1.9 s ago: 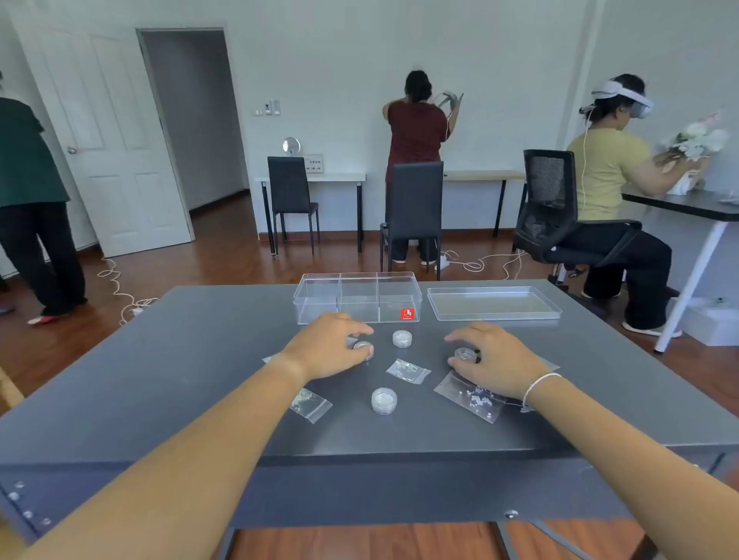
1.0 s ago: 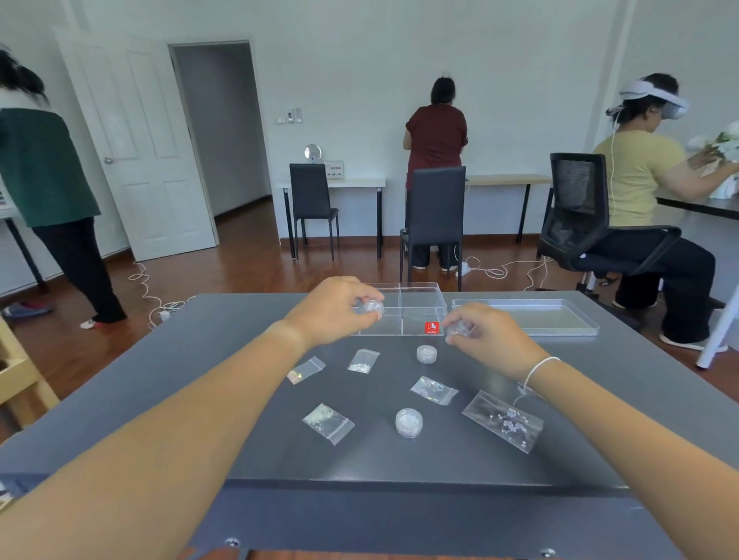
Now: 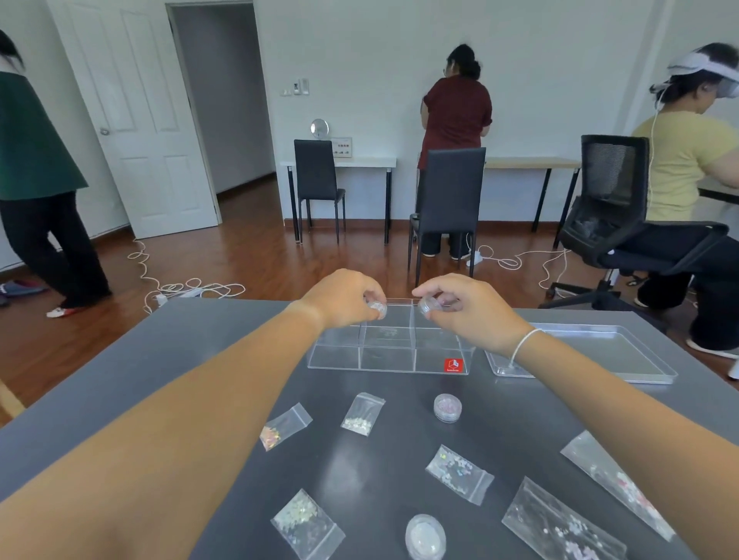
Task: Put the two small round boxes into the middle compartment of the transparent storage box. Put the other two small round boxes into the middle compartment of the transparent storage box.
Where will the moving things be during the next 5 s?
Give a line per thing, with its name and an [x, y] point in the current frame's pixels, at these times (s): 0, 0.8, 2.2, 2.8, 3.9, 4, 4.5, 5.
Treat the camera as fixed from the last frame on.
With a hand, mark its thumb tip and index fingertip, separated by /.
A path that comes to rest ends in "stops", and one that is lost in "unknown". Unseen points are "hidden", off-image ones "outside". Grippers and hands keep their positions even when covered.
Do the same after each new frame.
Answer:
small round clear box: [376, 308] [376, 330] stops
small round clear box: [428, 306] [413, 307] [398, 326] [401, 332] stops
small round clear box: [425, 537] [425, 537] [425, 537] [425, 537] [424, 544] [424, 545] [416, 462] [371, 312]
small round clear box: [447, 406] [447, 406] [447, 406] [447, 406] [447, 408] [447, 408] [444, 405] [440, 350]
left hand: [383, 313]/[385, 311] [381, 329]/[383, 323] [319, 327]/[323, 307] [319, 327]/[323, 307] outside/[452, 519] outside/[454, 528] [422, 485]/[443, 447] [378, 318]/[383, 298]
right hand: [425, 309]/[409, 297] [409, 310]/[395, 298] [392, 324]/[390, 319] [389, 318]/[389, 317] [442, 423]/[434, 399] [442, 426]/[434, 402] [437, 413]/[435, 406] [433, 354]/[432, 351]

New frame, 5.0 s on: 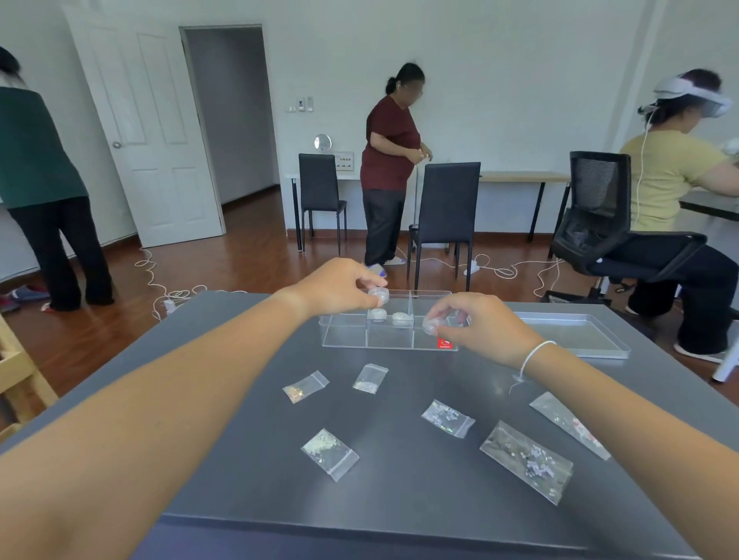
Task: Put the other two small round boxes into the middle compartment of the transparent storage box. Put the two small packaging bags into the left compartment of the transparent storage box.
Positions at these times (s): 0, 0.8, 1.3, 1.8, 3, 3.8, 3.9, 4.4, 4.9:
small round clear box: [378, 296] [379, 323] [376, 329] stops
small round clear box: [433, 326] [427, 312] [427, 306] [398, 307] [399, 328] stops
left hand: [383, 300]/[387, 285] [386, 327]/[386, 320] [383, 309]/[386, 305] [333, 317]/[335, 297] [330, 322]/[331, 308] [317, 336]/[314, 333] [318, 355]/[319, 350] [315, 390]/[329, 371] [315, 379]/[315, 378]
right hand: [427, 327]/[427, 325] [422, 311]/[423, 310] [422, 308]/[421, 306] [395, 311]/[394, 309] [401, 322]/[398, 322] [368, 355]/[369, 351] [368, 362]/[371, 355] [364, 379]/[371, 370] [364, 383]/[373, 379]

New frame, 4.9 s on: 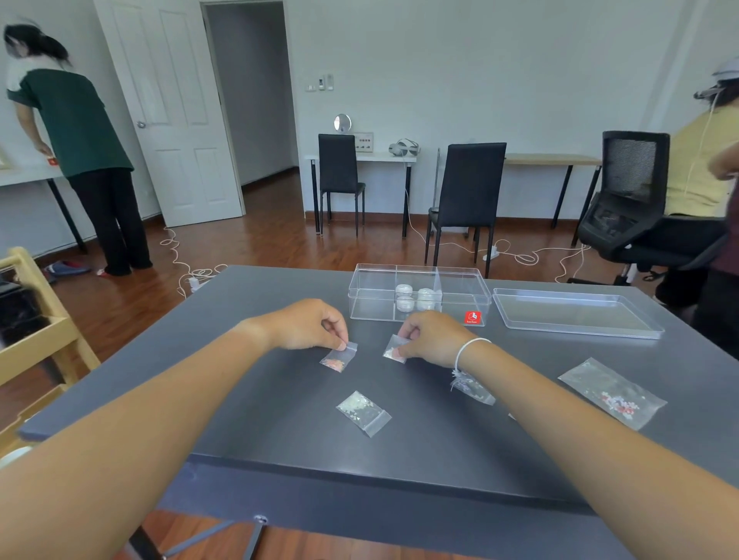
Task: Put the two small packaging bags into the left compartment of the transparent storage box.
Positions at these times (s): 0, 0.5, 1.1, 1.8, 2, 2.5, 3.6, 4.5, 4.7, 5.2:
small bag of orange sequins: [339, 356] [351, 320] [366, 267] [362, 299] [362, 302] [364, 309] [364, 309] [364, 309] [364, 309] hidden
small bag of white sequins: [397, 349] [402, 342] [403, 328] [402, 314] [401, 313] [402, 301] [374, 299] [369, 308] stops
left hand: [345, 347]/[346, 346] [349, 305]/[347, 305] [358, 255]/[363, 258] [363, 278]/[370, 285] [364, 281]/[369, 289] [361, 279]/[366, 274] [356, 287]/[359, 275] [357, 287]/[360, 277] [352, 287]/[359, 275] [385, 392]/[398, 379]
right hand: [393, 352]/[401, 349] [392, 344]/[398, 326] [409, 317]/[404, 314] [405, 301]/[402, 298] [405, 301]/[402, 297] [407, 292]/[404, 283] [378, 282]/[372, 285] [390, 276]/[379, 283] [402, 296]/[394, 299] [444, 357]/[441, 355]

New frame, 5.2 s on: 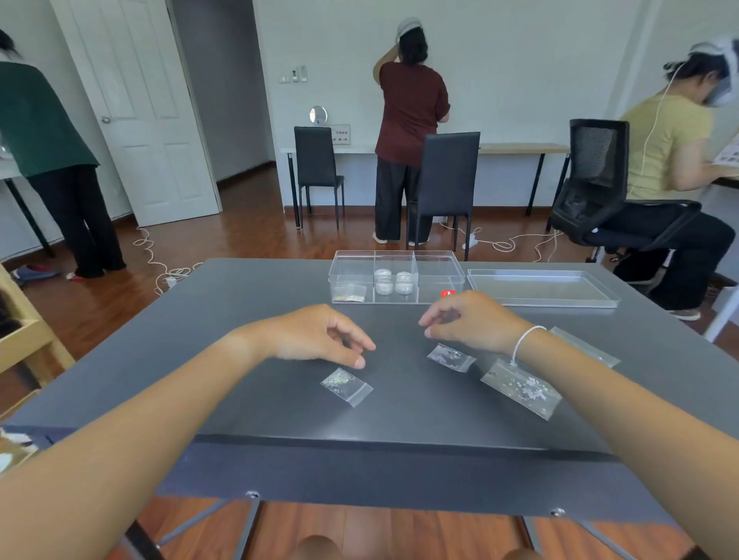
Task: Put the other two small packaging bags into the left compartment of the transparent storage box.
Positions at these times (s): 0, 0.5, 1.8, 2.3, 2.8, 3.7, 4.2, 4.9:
small bag of pale green sequins: [346, 387] [355, 388] [335, 388] [335, 384] [343, 293] [347, 260] [346, 269] [346, 286]
small bag of blue-silver sequins: [451, 358] [449, 357] [437, 357] [434, 350] [405, 307] [395, 293] [396, 297] [398, 301]
left hand: [367, 365]/[379, 353] [361, 401]/[379, 381] [350, 400]/[357, 382] [347, 386]/[356, 380] [346, 280]/[348, 286] [341, 251]/[344, 251] [344, 256]/[346, 261] [337, 265]/[341, 273]
right hand: [421, 332]/[418, 329] [447, 368]/[453, 350] [447, 345]/[438, 346] [440, 337]/[432, 334] [414, 294]/[409, 294] [404, 280]/[398, 278] [404, 283]/[400, 282] [405, 286]/[399, 286]

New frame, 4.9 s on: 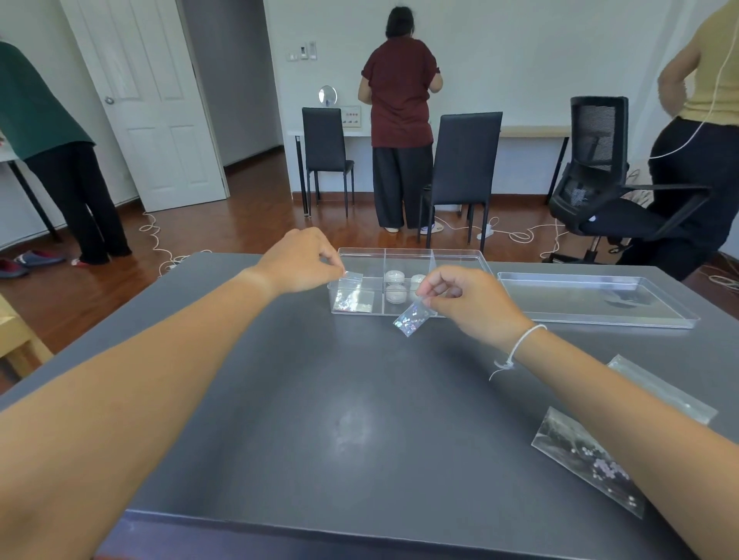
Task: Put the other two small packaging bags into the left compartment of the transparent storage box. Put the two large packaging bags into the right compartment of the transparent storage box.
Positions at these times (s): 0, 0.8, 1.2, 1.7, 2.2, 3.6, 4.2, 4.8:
small bag of blue-silver sequins: [413, 316] [375, 250] [367, 273] [357, 299] stops
large bag of silver-purple sequins: [589, 461] [589, 461] [589, 461] [589, 461] [589, 461] [589, 461] [588, 451] [576, 444]
large bag of red-pink sequins: [663, 389] [663, 389] [663, 389] [663, 389] [663, 389] [663, 389] [641, 410] [642, 427]
left hand: [340, 267]/[344, 277] [334, 272]/[341, 260] [334, 275]/[342, 261] [334, 276]/[340, 262] [334, 274]/[340, 260] [544, 396]/[552, 375] [576, 444]/[577, 417] [555, 436]/[557, 418]
right hand: [423, 298]/[417, 298] [386, 227]/[372, 229] [372, 250]/[359, 254] [370, 269]/[354, 276] [369, 262]/[353, 264] [605, 369]/[593, 351] [598, 392]/[594, 353] [586, 393]/[590, 389]

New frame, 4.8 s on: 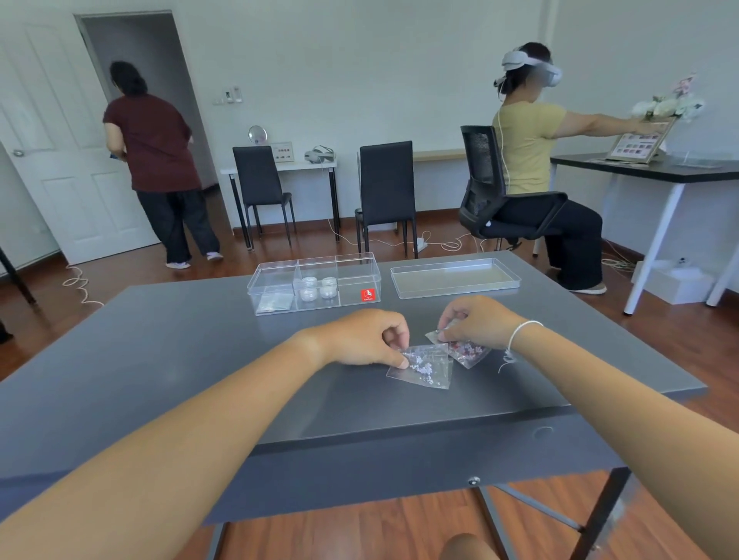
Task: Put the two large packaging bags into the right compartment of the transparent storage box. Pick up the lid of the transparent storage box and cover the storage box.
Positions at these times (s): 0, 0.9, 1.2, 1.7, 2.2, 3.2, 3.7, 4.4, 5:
large bag of silver-purple sequins: [420, 366] [338, 264] [337, 249] [351, 263] [353, 283] [353, 293] [353, 293] [353, 293] hidden
large bag of red-pink sequins: [461, 348] [405, 276] [394, 255] [387, 245] [384, 248] [355, 271] [355, 279] [358, 278] hidden
left hand: [409, 365]/[407, 351] [330, 242]/[342, 237] [325, 226]/[342, 219] [340, 241]/[354, 236] [346, 263]/[368, 254] [265, 279]/[266, 265] [264, 280]/[264, 268] [342, 249]/[345, 239] [410, 289]/[412, 286]
right hand: [436, 337]/[438, 333] [411, 257]/[400, 255] [407, 249]/[396, 236] [401, 240]/[391, 227] [397, 244]/[389, 230] [363, 257]/[352, 250] [357, 254]/[347, 260] [475, 261]/[466, 260] [517, 284]/[506, 284]

